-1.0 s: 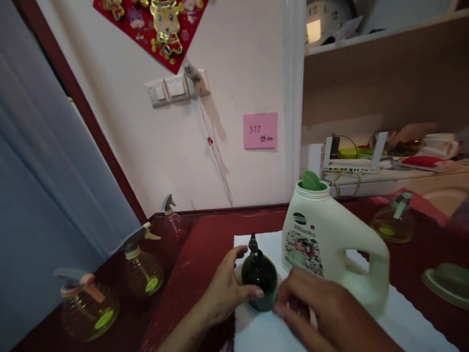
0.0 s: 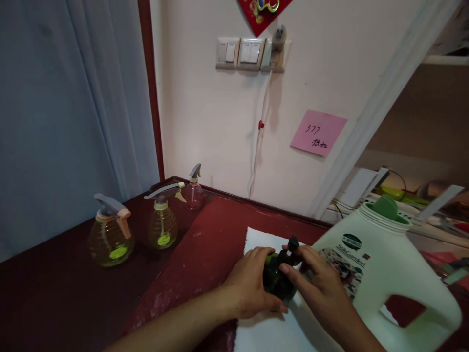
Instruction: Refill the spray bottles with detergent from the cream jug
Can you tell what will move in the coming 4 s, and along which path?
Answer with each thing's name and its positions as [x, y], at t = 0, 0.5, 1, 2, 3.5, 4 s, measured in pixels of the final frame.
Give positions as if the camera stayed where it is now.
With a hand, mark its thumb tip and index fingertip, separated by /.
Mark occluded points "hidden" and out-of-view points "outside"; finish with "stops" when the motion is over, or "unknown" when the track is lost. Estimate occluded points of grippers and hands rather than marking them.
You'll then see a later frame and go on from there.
right hand: [285, 262]/[283, 256] [290, 263]/[287, 244] [296, 262]/[291, 246] [287, 263]/[293, 242] [285, 261]/[291, 244] [285, 260]/[291, 248]

